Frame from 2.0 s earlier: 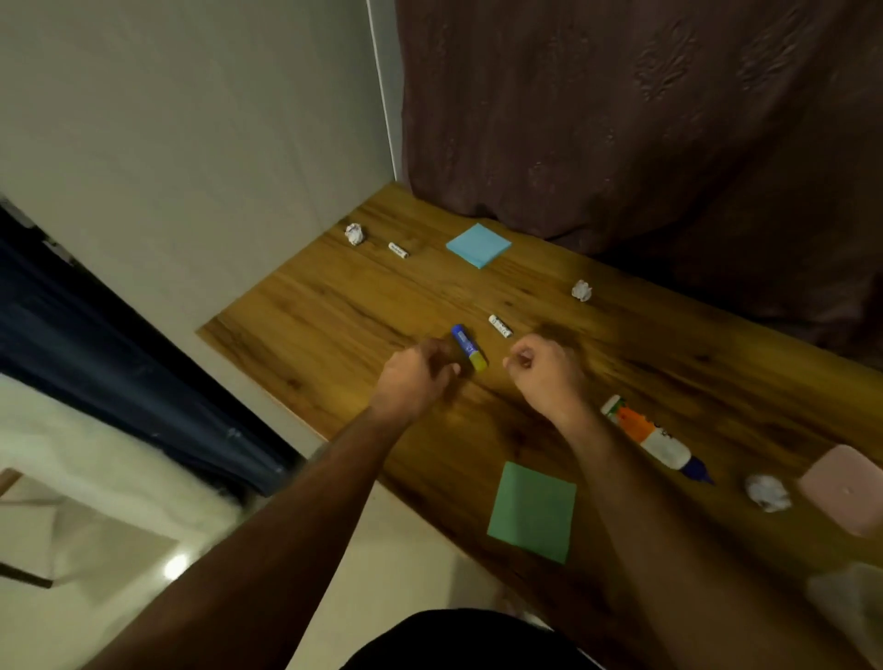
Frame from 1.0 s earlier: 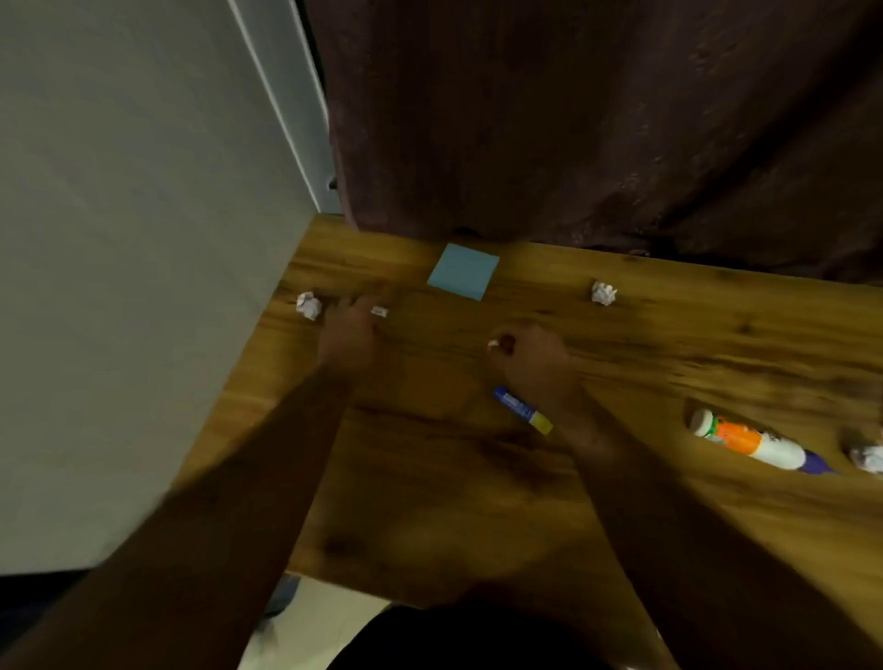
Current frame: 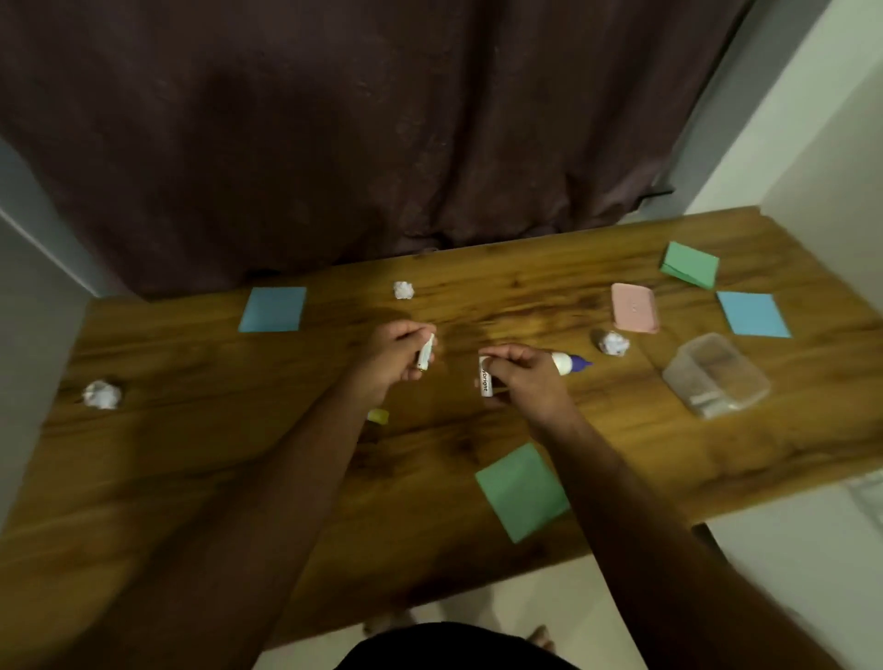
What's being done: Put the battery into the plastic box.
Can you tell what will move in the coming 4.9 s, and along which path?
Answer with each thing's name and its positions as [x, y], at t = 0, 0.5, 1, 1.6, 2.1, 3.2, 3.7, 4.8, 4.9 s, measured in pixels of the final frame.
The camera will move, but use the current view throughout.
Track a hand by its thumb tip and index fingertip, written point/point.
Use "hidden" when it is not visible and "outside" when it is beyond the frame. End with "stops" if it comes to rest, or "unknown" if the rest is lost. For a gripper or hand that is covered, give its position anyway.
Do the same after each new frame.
small white battery: [486, 376] [747, 427] [834, 412] [799, 371] [784, 342] hidden [681, 367] stops
small white battery: [425, 351] [677, 385] [737, 368] hidden hidden hidden hidden hidden hidden
pink plastic lid: [635, 307] [635, 307] [635, 307] [635, 307] [635, 307] [635, 307] [635, 307] [647, 293] [654, 288]
left hand: [426, 332]/[435, 330] [695, 376]/[696, 365] [735, 371]/[738, 362] [709, 375]/[702, 362] [732, 343]/[726, 343] [675, 345]/[667, 339] [651, 311]/[645, 304] [637, 282]/[627, 274] [649, 280]/[635, 269]
right hand: [482, 362]/[477, 355] [750, 407]/[735, 407] [841, 391]/[829, 391] [810, 350]/[797, 347] [791, 329]/[782, 319] [700, 359]/[687, 359] [720, 298]/[716, 303] [679, 284]/[683, 283] [687, 278]/[683, 276]

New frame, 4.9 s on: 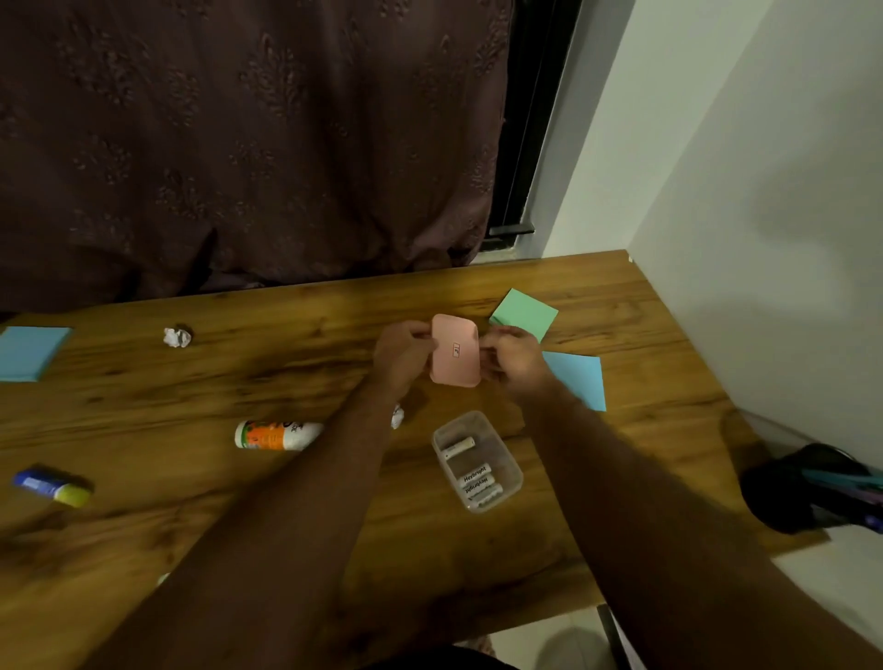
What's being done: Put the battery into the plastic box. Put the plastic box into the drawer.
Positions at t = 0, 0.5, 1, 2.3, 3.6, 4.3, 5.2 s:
pink plastic lid: [455, 349] [480, 388] [477, 448] [474, 452] stops
clear plastic box: [477, 460] [477, 460] [477, 460] [483, 493] stops
left hand: [433, 343]/[428, 328] [451, 388]/[444, 370] [451, 455]/[436, 421] [429, 423]/[435, 447] [474, 479]/[473, 508] [438, 598]/[486, 645] [373, 661]/[412, 656]
right hand: [480, 342]/[479, 339] [507, 377]/[500, 357] [502, 423]/[483, 405] [479, 401]/[482, 420] [504, 462]/[509, 471] [627, 592]/[576, 610] [649, 593]/[585, 604]

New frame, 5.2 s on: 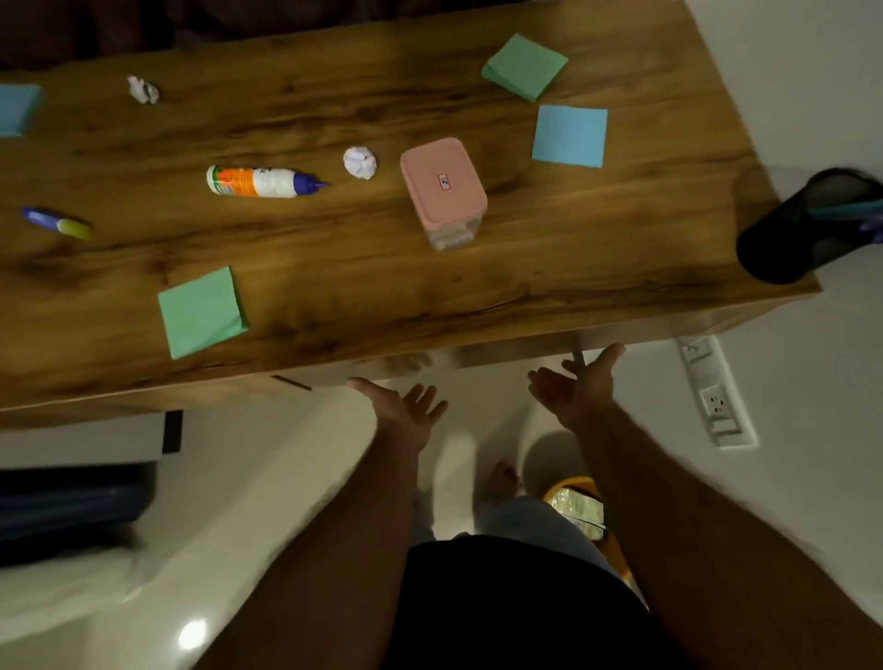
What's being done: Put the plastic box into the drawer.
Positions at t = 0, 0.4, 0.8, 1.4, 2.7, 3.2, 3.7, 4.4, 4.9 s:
wooden drawer: [510, 351] [512, 348] [511, 350] [502, 350] [532, 433] [534, 445] [535, 498] [541, 538] [542, 534]
left hand: [349, 372]/[393, 390] [358, 374]/[403, 377] [356, 361]/[407, 352] [358, 368]/[405, 356] [458, 483]/[471, 485] [448, 496]/[430, 415] [461, 571]/[437, 474] [478, 617]/[443, 514] [474, 520]/[451, 457]
right hand: [614, 343]/[554, 361] [642, 328]/[576, 328] [646, 328]/[577, 328] [642, 330]/[572, 325] [570, 442]/[565, 459] [489, 484]/[503, 401] [496, 547]/[513, 455] [506, 589]/[520, 499] [483, 512]/[513, 451]

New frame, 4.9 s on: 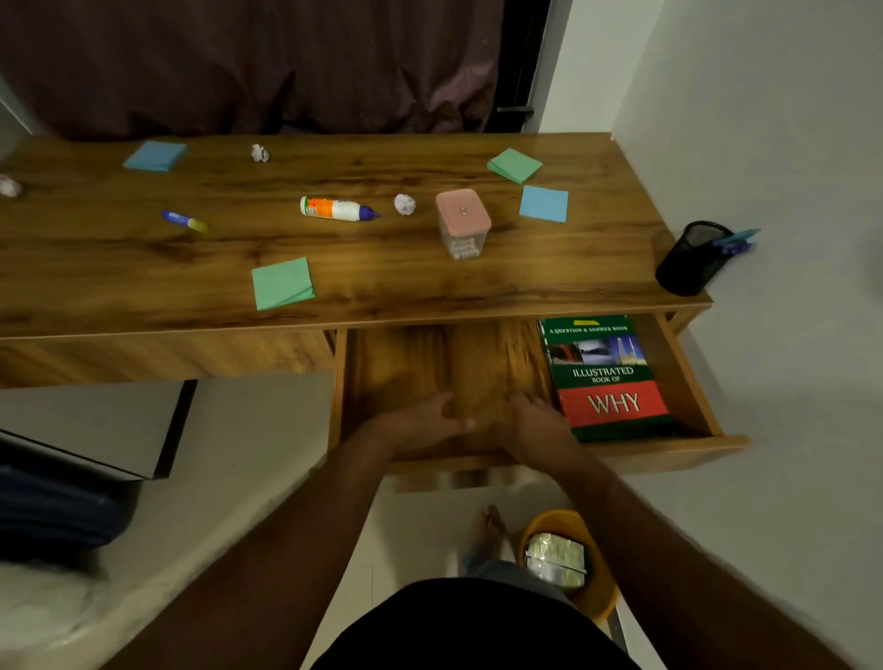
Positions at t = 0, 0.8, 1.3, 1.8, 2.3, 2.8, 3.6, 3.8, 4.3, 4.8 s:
pink plastic lid: [462, 211] [465, 210] [475, 217] [511, 300] [522, 396] [530, 412] stops
clear plastic box: [465, 244] [470, 243] [478, 253] [501, 337] [517, 418] [530, 428] stops
wooden drawer: [531, 466] [531, 466] [531, 466] [531, 466] [531, 466] [531, 466] [531, 466] [531, 466] [524, 467] [521, 433]
left hand: [477, 420]/[459, 393] [445, 207]/[430, 219] [468, 235]/[460, 232] [484, 312]/[480, 301] [492, 390]/[495, 380] [496, 402]/[502, 395] [470, 395]/[469, 397] [436, 433]/[443, 441] [373, 434]/[391, 469] [382, 394]/[400, 422]
right hand: [483, 422]/[505, 391] [490, 209]/[498, 214] [494, 234]/[489, 234] [514, 329]/[512, 331] [564, 375]/[568, 379] [554, 390]/[557, 395] [581, 412]/[579, 425] [571, 447]/[568, 455] [640, 426]/[610, 446] [614, 375]/[583, 397]

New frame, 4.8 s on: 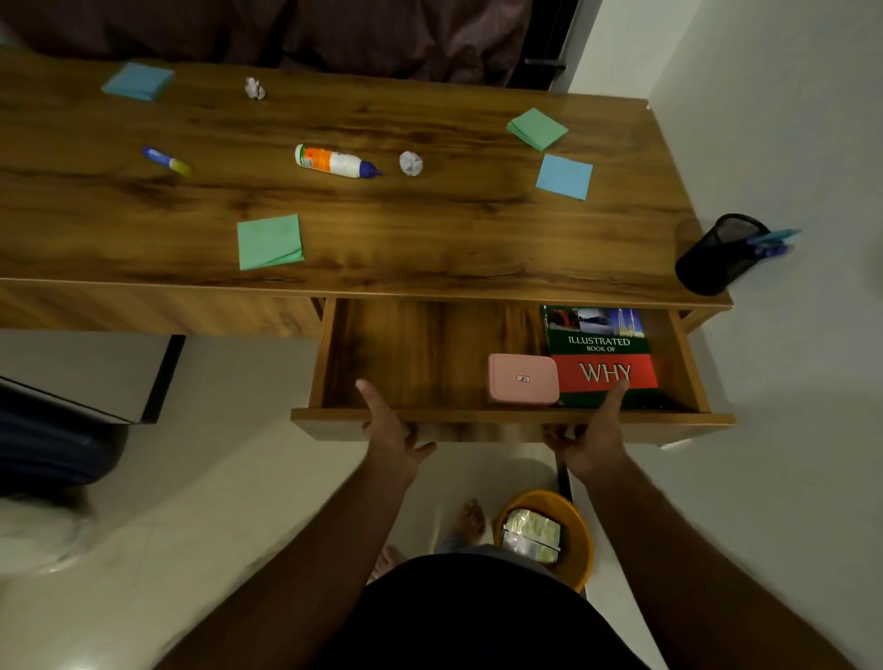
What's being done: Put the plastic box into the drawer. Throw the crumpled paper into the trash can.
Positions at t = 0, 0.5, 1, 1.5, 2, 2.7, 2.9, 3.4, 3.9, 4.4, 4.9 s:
wooden drawer: [510, 426] [513, 351] [510, 307] [512, 304] [518, 270] stops
crumpled white paper ball: [411, 163] [411, 163] [411, 163] [411, 163] [411, 163] [411, 163] [411, 163] [411, 157] [255, 152] [120, 172] [73, 179]
left hand: [366, 375]/[385, 402] [375, 300]/[389, 332] [383, 259]/[391, 299] [400, 273]/[394, 307] [420, 241]/[429, 248] [377, 187]/[372, 179] [366, 180]/[362, 174] [337, 158]/[336, 156] [209, 117]/[287, 141] [109, 124]/[164, 158] [78, 141]/[95, 155]
right hand: [616, 376]/[581, 393] [597, 306]/[573, 334] [577, 267]/[560, 297] [565, 278]/[559, 305] [472, 244]/[459, 263] [409, 201]/[419, 189] [403, 171]/[407, 150] [405, 162]/[403, 146] [251, 166]/[238, 120] [116, 188]/[122, 134] [172, 119]/[190, 91]

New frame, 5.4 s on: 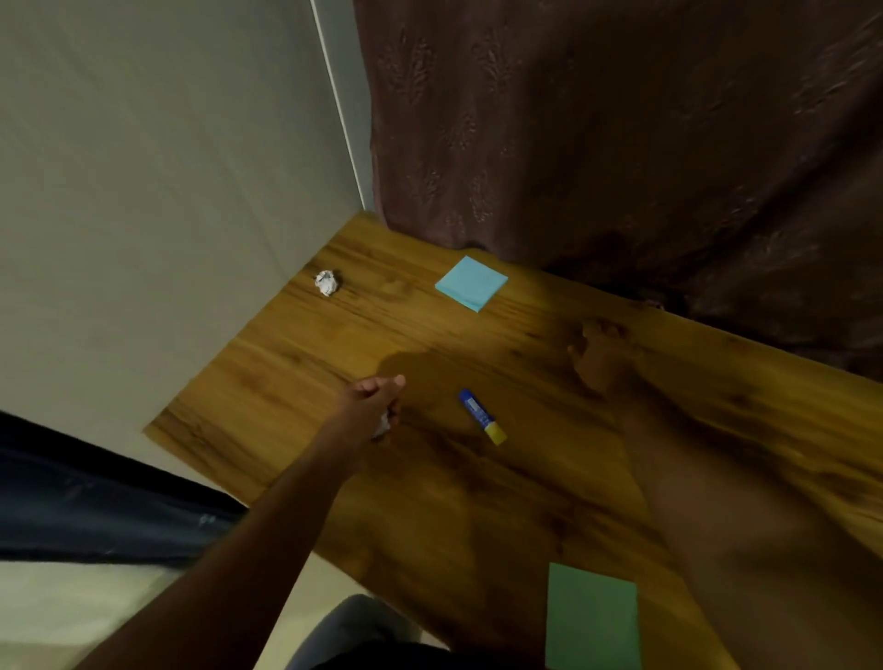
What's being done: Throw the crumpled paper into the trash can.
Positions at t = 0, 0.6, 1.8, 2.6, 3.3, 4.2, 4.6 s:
crumpled white paper ball: [384, 423] hidden [538, 461] outside outside outside outside
crumpled white paper ball: [577, 340] [551, 351] [681, 586] outside hidden outside outside
crumpled white paper ball: [326, 282] [326, 282] [564, 433] outside outside outside outside
left hand: [399, 378]/[398, 398] [336, 301]/[325, 279] [575, 409]/[595, 436] outside outside outside outside
right hand: [573, 347]/[590, 324] [539, 352]/[551, 342] [698, 559]/[696, 544] outside unknown

